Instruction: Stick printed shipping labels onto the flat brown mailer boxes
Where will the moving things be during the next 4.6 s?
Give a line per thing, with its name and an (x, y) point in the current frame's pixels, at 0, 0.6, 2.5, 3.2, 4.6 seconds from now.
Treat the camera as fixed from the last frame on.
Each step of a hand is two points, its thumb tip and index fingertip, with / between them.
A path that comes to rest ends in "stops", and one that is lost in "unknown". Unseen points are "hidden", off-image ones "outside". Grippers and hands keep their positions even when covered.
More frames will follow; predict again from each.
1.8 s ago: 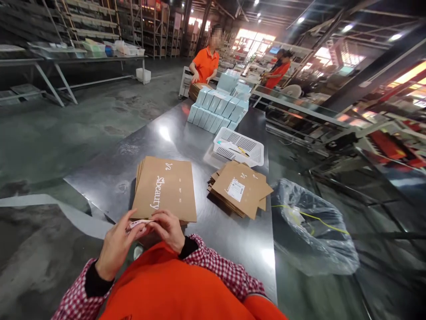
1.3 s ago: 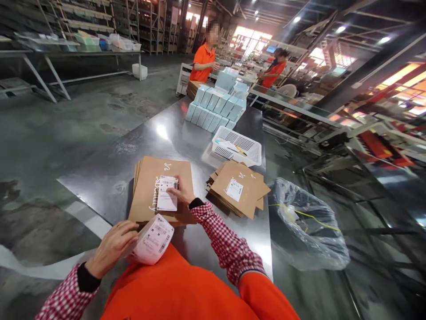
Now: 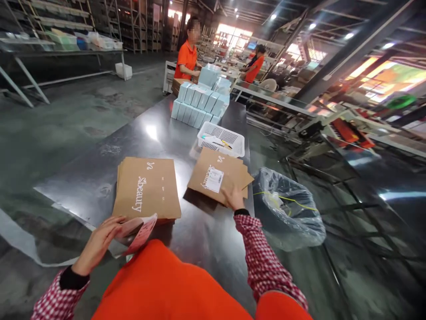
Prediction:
strip of shipping labels: (138, 233) (122, 235) (120, 232) (119, 233) (139, 234)
flat brown mailer box: (149, 188) (149, 188) (210, 174) (224, 176) (224, 176)
white printed shipping label: hidden hidden (206, 177) (221, 175) (221, 175)
left hand: (120, 227)/(126, 225) (118, 235)/(114, 217) (114, 225)/(120, 224) (116, 239)/(112, 218) (123, 232)/(129, 229)

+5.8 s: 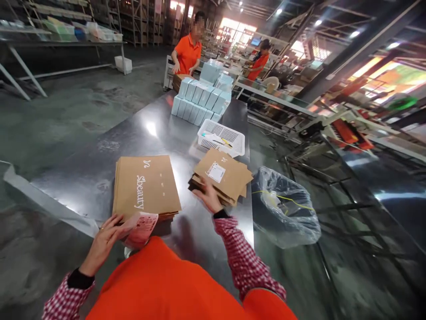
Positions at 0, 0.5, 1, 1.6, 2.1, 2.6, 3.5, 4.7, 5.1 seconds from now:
strip of shipping labels: (140, 228) (128, 233) (137, 229) (141, 232) (136, 233) (138, 230) (123, 234) (132, 253) (130, 255)
flat brown mailer box: (146, 185) (146, 185) (146, 185) (146, 185) (148, 189) (222, 174) stops
white printed shipping label: hidden hidden (161, 187) (149, 192) (149, 195) (216, 172) stops
left hand: (121, 229)/(127, 227) (122, 232)/(116, 213) (116, 235)/(120, 233) (123, 229)/(127, 231) (119, 232)/(122, 228) (121, 226)/(125, 225) (117, 226)/(118, 217) (121, 230)/(126, 228) (121, 230)/(128, 223)
right hand: (193, 190)/(196, 184) (138, 224)/(135, 223) (169, 175)/(166, 177) (137, 194)/(141, 178) (175, 189)/(178, 193) (196, 188)/(201, 180) (129, 225)/(128, 224) (148, 190)/(149, 180) (137, 197)/(142, 179)

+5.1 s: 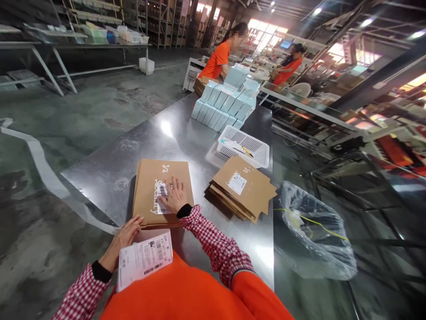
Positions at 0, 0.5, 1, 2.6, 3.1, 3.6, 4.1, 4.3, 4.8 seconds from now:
strip of shipping labels: (145, 258) (139, 253) (142, 252) (151, 241) (144, 244) (143, 243) (151, 240) (143, 233) (144, 239)
flat brown mailer box: (164, 191) (161, 192) (247, 187) (247, 186) (247, 186) (247, 186) hidden hidden hidden
flat brown mailer box: hidden hidden (162, 193) (162, 193) (162, 193) (159, 194) (245, 184) (251, 183) (251, 183)
white printed shipping label: (166, 197) (165, 199) (238, 187) (241, 186) (241, 186) (241, 186) hidden hidden hidden
white printed shipping label: hidden hidden hidden (169, 195) (163, 199) (163, 199) (239, 184) (246, 181) (246, 181)
left hand: (138, 231)/(144, 224) (134, 236)/(135, 235) (138, 238)/(140, 228) (135, 239)/(139, 237) (138, 234)/(142, 234) (135, 236)/(137, 233) (141, 233)/(144, 228) (128, 225)/(130, 225) (144, 235)/(140, 222)
right hand: (155, 200)/(161, 181) (189, 200)/(191, 198) (227, 195)/(226, 193) (174, 188)/(176, 184) (160, 199)/(165, 183) (188, 201)/(189, 197) (247, 192)/(249, 187) (156, 251)/(150, 235) (150, 236)/(149, 228)

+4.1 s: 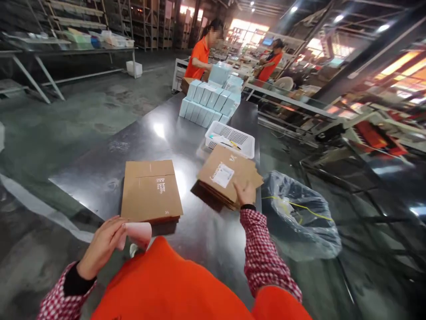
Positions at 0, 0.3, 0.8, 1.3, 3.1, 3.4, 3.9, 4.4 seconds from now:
strip of shipping labels: (136, 234) (127, 226) (130, 232) (132, 236) (143, 227) (131, 232) (134, 232) (144, 233)
left hand: (125, 227)/(130, 223) (110, 218)/(113, 219) (130, 229)/(126, 217) (124, 230)/(128, 226) (131, 215)/(135, 214) (115, 209)/(110, 193) (134, 219)/(130, 211) (129, 231)/(133, 231)
right hand: (230, 182)/(232, 177) (141, 243)/(137, 229) (135, 229)/(136, 222) unknown

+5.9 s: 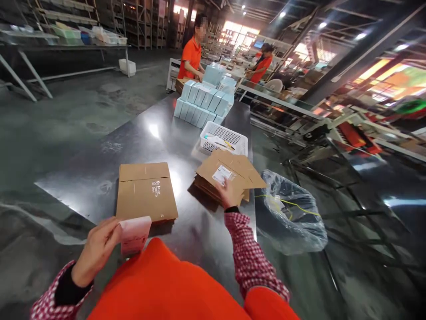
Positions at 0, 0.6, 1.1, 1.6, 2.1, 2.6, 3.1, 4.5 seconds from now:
strip of shipping labels: (134, 234) (127, 231) (132, 241) (135, 246) (139, 242) (134, 244) (134, 228) (132, 235)
flat brown mailer box: (146, 192) (146, 192) (146, 192) (146, 192) (146, 192) (145, 194) (225, 175) (228, 176)
white printed shipping label: hidden hidden hidden (152, 192) (148, 197) (149, 198) (222, 176) (226, 176)
left hand: (123, 224)/(127, 227) (126, 228)/(123, 215) (128, 223)/(124, 213) (119, 238)/(124, 237) (124, 235)/(129, 236) (119, 236)/(123, 236) (120, 225)/(122, 232) (118, 238)/(122, 237)

